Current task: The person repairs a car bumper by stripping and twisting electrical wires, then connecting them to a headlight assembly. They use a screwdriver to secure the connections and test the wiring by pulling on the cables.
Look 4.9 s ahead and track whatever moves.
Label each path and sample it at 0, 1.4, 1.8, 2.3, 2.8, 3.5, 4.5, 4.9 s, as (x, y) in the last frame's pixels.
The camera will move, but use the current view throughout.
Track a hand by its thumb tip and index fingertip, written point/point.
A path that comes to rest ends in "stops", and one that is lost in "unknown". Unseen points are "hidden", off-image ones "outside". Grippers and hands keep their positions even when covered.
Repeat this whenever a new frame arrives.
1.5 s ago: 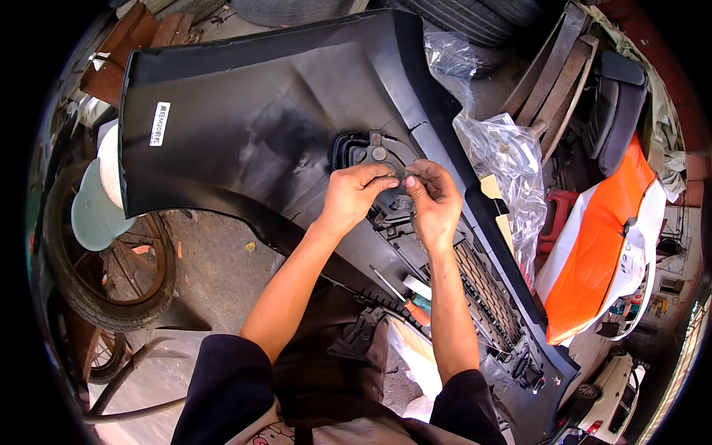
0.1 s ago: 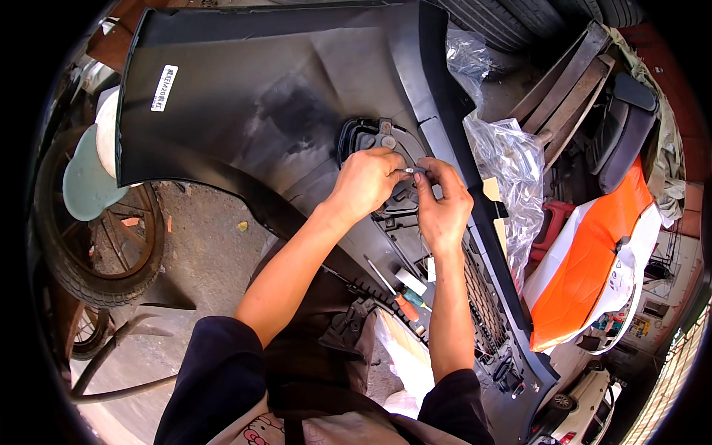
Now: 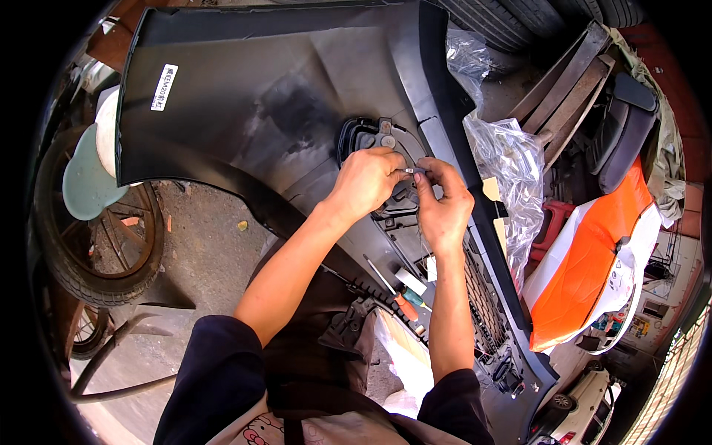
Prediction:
red and black wiring harness: (413, 174) (410, 173) (407, 171) (407, 173) (408, 177) (410, 173) (397, 167) (396, 166)
left hand: (401, 175)/(400, 167) (402, 180)/(399, 172) (402, 176)/(398, 171) (402, 174)/(401, 167) (399, 177)/(399, 168) (393, 168)/(394, 161) (393, 172)/(389, 149) (392, 169)/(393, 145)
right hand: (421, 176)/(425, 164) (418, 174)/(419, 163) (415, 176)/(418, 166) (415, 176)/(420, 170) (413, 180)/(417, 175) (410, 181)/(418, 172) (403, 173)/(406, 159) (404, 173)/(404, 156)

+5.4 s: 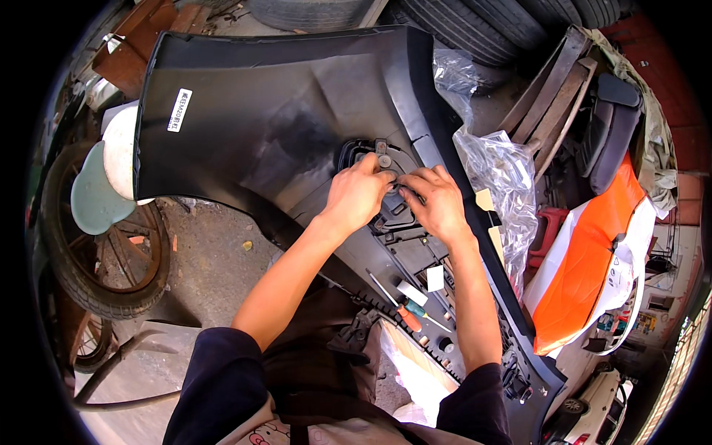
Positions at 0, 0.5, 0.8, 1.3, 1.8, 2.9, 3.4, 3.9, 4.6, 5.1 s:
red and black wiring harness: (397, 186) (395, 190) (402, 233) stops
round gray bulb socket cap: hidden hidden (403, 181) (390, 181) (392, 183) (384, 179) stops
left hand: (387, 186)/(390, 173) (387, 198)/(385, 187) (387, 204)/(382, 188) (379, 204)/(382, 186) (392, 195)/(386, 170) (284, 212)/(273, 210) (287, 226)/(289, 213) (286, 227)/(288, 216) (286, 229)/(288, 216) (284, 231)/(284, 220)
right hand: (404, 192)/(403, 180) (400, 190)/(401, 181) (400, 163)/(405, 170) (390, 163)/(402, 166) (393, 183)/(401, 170) (395, 185)/(400, 165) (405, 187)/(393, 168) (402, 185)/(404, 167) (401, 187)/(407, 173) (389, 179)/(411, 180)

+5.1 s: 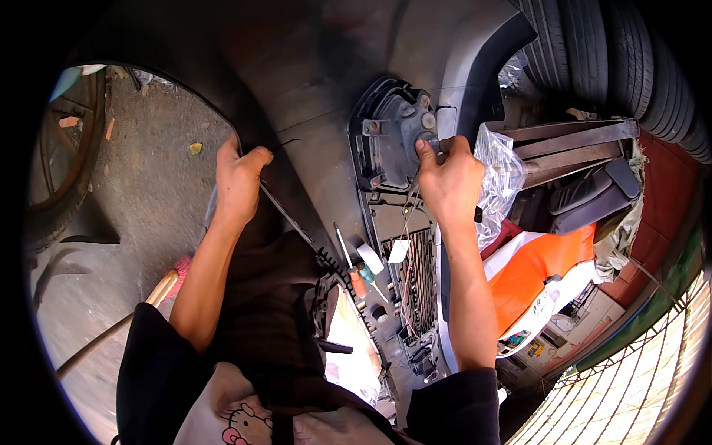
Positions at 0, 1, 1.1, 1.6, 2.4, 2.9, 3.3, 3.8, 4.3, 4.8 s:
red and black wiring harness: (407, 220) (413, 213) (413, 227) (385, 242) (371, 218) (368, 226) (360, 256) (390, 305) (356, 272) (380, 248)
left hand: (264, 151)/(267, 136) (243, 133)/(241, 121) (223, 143)/(213, 121) (409, 141)/(419, 115) (392, 177)/(385, 172) (392, 173)/(388, 167) (392, 194)/(388, 191) (387, 186)/(381, 192) (371, 187)/(366, 190) (331, 212)/(330, 200)
right hand: (423, 143)/(442, 154) (399, 199)/(402, 195) (397, 214)/(403, 204) (363, 222)/(385, 205) (372, 229)/(382, 223) (370, 241)/(376, 238) (368, 262)/(374, 263) (416, 335)/(411, 339) (368, 322)/(370, 321) (377, 299)/(378, 298)

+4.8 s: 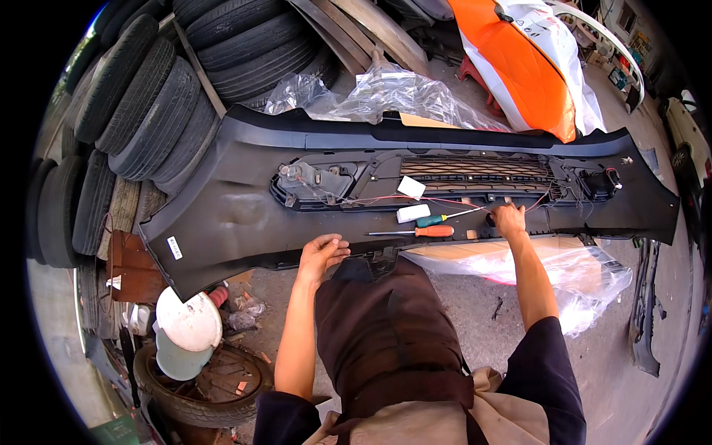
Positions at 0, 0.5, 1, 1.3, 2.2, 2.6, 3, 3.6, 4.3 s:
red and black wiring harness: (439, 201) (422, 209) (448, 217) (428, 217) (407, 213) (396, 214) (354, 217) stops
left hand: (337, 238)/(340, 236) (332, 215)/(333, 215) (349, 208)/(353, 210) (343, 211)/(346, 213) (304, 186)/(305, 190) (308, 191)/(310, 191) (317, 195)/(317, 193) stops
right hand: (493, 217)/(496, 216) (490, 245)/(492, 235) (494, 271)/(493, 266) (435, 255)/(432, 243) (423, 239)/(424, 224) (405, 238)/(405, 230) (318, 191)/(317, 184) stops

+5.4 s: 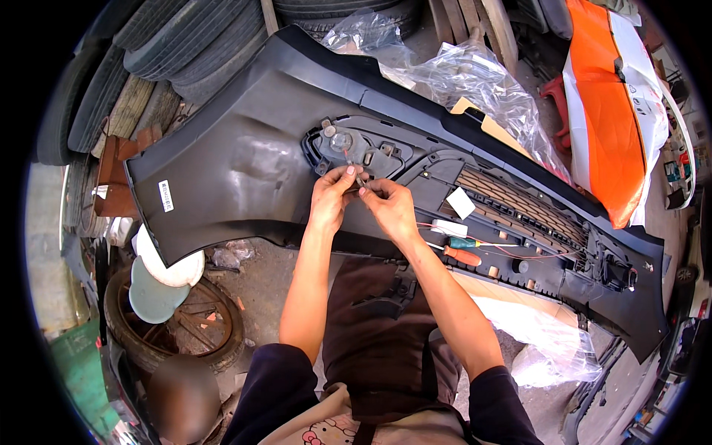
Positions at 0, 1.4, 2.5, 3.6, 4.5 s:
red and black wiring harness: (425, 225) (423, 228) (428, 218) (483, 243) (523, 239)
left hand: (351, 166)/(360, 169) (356, 167)/(358, 170) (340, 146)/(336, 155) (323, 142)/(321, 146) (443, 220)/(432, 221)
right hand: (362, 192)/(365, 191) (366, 186)/(371, 188) (344, 167)/(347, 176) (486, 254)/(490, 253) (546, 244)/(549, 245)

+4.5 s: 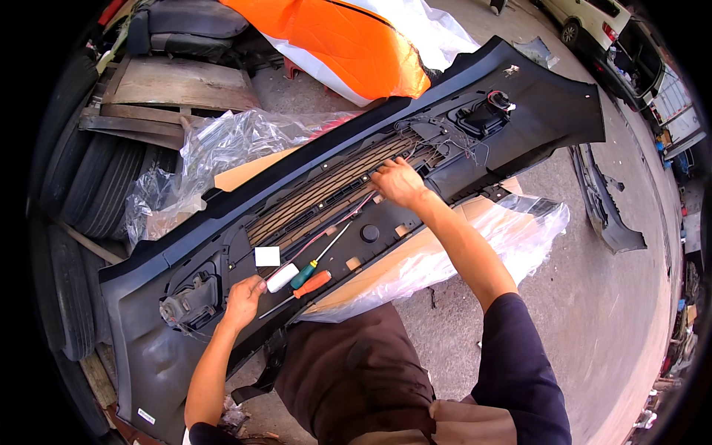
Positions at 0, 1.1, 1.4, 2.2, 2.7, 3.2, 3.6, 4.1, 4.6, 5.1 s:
red and black wiring harness: (345, 216) (375, 192) (374, 163) (501, 261) (541, 301) (544, 294) (539, 301) (590, 253) (459, 290) (304, 309)
left hand: (266, 283)/(265, 290) (263, 282)/(261, 290) (266, 272)/(263, 278) (244, 297)/(243, 300) (233, 285)/(231, 288) (222, 286)/(221, 293) (232, 291)/(231, 290) (466, 231)/(444, 139) (309, 250)/(352, 272) (141, 279)/(162, 279)
right hand: (375, 190)/(382, 185) (461, 145)/(465, 142) (459, 115)/(467, 116) (644, 207)/(640, 204) (677, 264)/(675, 263) (671, 253)/(668, 251) (670, 198)/(661, 198) unknown

